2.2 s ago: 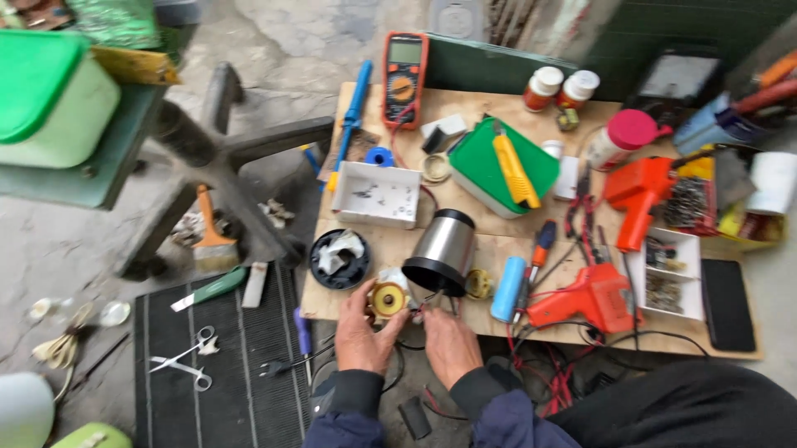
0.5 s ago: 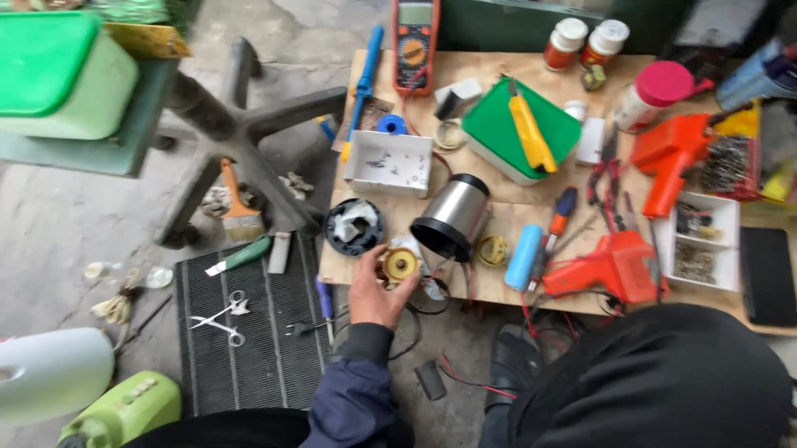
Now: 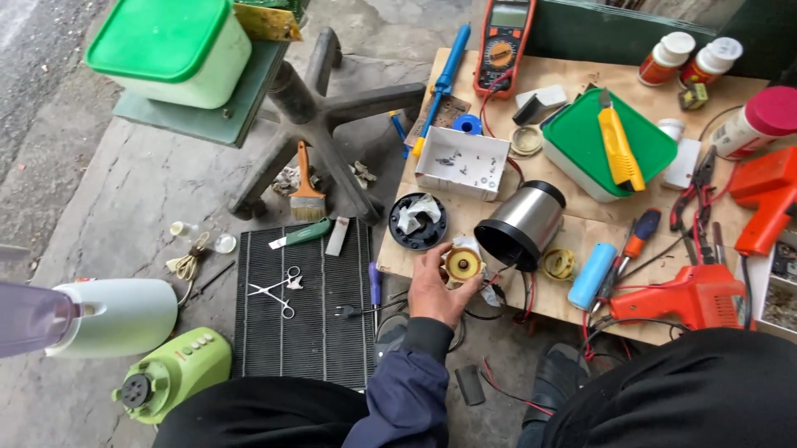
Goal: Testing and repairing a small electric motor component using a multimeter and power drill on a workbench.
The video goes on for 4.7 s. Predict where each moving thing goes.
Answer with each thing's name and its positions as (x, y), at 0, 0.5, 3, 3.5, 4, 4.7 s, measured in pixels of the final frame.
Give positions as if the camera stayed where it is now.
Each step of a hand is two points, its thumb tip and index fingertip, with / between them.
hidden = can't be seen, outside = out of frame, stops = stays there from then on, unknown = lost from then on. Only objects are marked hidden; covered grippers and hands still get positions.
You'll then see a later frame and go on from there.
yellow and black cordless drill: hidden outside hidden (656, 266) (607, 258) (558, 257)

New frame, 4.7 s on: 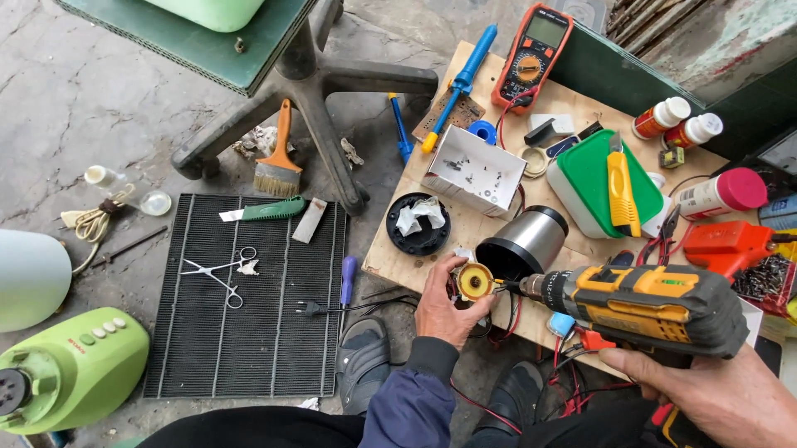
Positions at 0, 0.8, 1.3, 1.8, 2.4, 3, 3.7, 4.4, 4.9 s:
yellow and black cordless drill: (648, 311) (645, 312) (634, 310) (626, 288) (624, 289) (624, 289) (631, 293) (640, 297) (641, 296)
right hand: (605, 346)/(606, 313) (602, 348)/(603, 317) (595, 353)/(589, 299) (633, 351)/(581, 332) (631, 353)/(584, 333) (643, 340)/(584, 333) (589, 338)/(581, 290) (600, 339)/(600, 293) (602, 343)/(599, 298)

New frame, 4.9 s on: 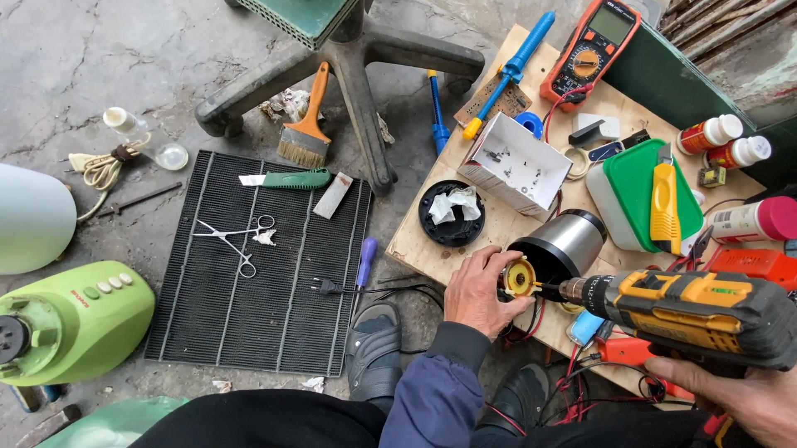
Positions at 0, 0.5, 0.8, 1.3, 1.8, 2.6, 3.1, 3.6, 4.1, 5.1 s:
yellow and black cordless drill: (697, 319) (699, 322) (699, 321) (705, 309) (716, 297) (719, 295) (716, 295) (715, 292) (737, 298) (697, 303)
right hand: (648, 361)/(648, 314) (650, 362)/(653, 300) (650, 363)/(652, 300) (649, 350)/(648, 324) (661, 340)/(651, 298) (667, 337)/(655, 294) (664, 335)/(656, 298) (662, 334)/(656, 320) (678, 341)/(671, 327) (641, 340)/(640, 323)

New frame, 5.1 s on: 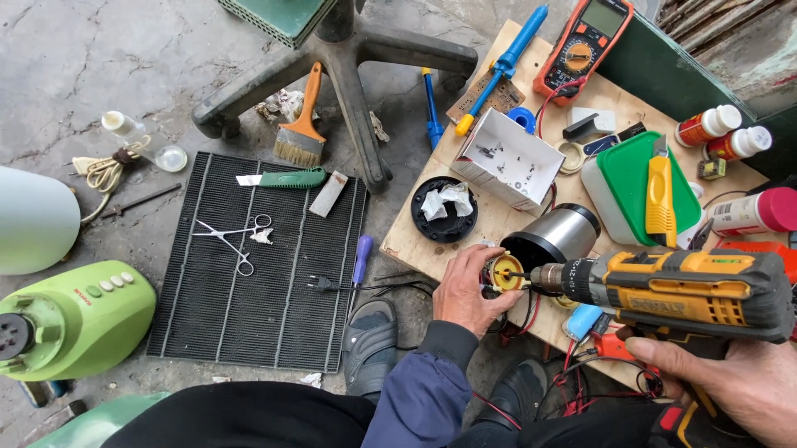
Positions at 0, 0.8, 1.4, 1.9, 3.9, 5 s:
yellow and black cordless drill: (685, 296) (687, 302) (729, 325) (745, 352) hidden hidden
left hand: (515, 291)/(501, 251) (517, 290)/(501, 251) (519, 291)/(501, 246) (520, 282)/(500, 240) (528, 308)/(527, 305) (500, 287)/(507, 298)
right hand: (629, 334)/(630, 317) (628, 341)/(633, 339) (660, 359)/(663, 343) (664, 377)/(661, 383) unknown

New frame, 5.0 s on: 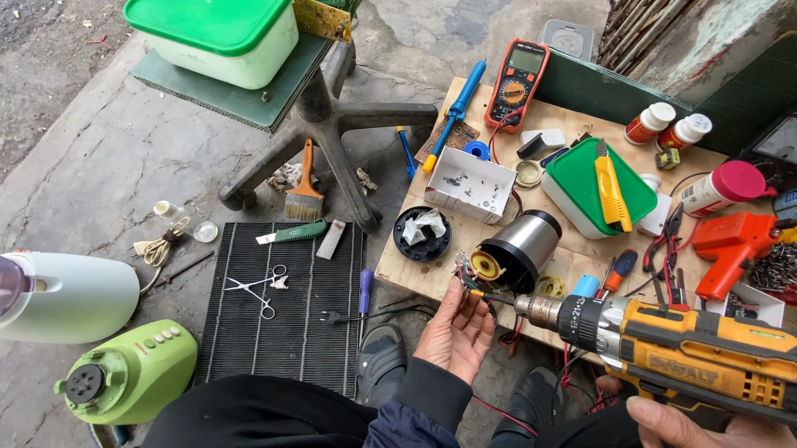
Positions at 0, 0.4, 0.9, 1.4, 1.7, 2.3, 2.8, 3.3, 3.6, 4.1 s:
yellow and black cordless drill: hidden (698, 355) (694, 368) (690, 366) (690, 365) (689, 348) (684, 282) (683, 278) (666, 284) (662, 283)
left hand: (454, 281)/(466, 291) (454, 281)/(464, 293) (461, 283)/(467, 299) (465, 287)/(473, 298) (459, 287)/(471, 296) (434, 290)/(452, 293) (424, 299)/(420, 290) (418, 245)/(406, 226) (416, 243)/(407, 226) (414, 238)/(405, 238)

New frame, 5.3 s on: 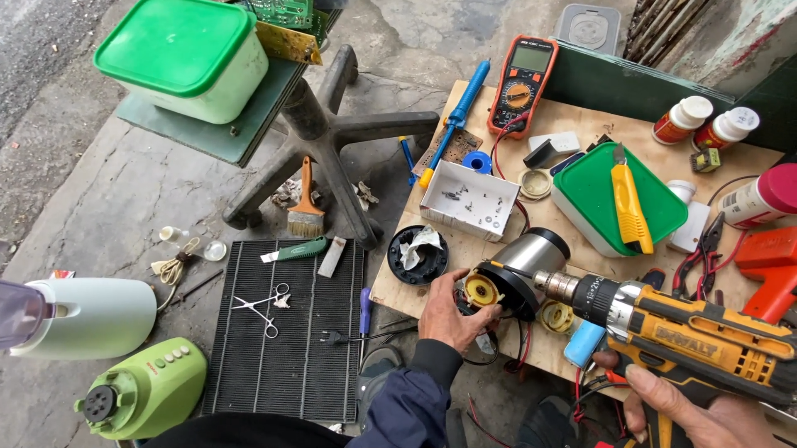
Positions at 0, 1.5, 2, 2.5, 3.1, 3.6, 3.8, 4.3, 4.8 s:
small motor with round yellow cap: (479, 291) (466, 305) stops
yellow and black cordless drill: (697, 342) hidden hidden (650, 348) (634, 349) (629, 320) (643, 303) (667, 301) (687, 298)
left hand: (496, 308)/(466, 273) (484, 325)/(458, 291) (486, 323)/(460, 290) (487, 325)/(460, 290) (484, 328)/(463, 294) (489, 325)/(467, 290) (490, 324)/(471, 285) (483, 324)/(469, 284) (483, 322)/(467, 285)

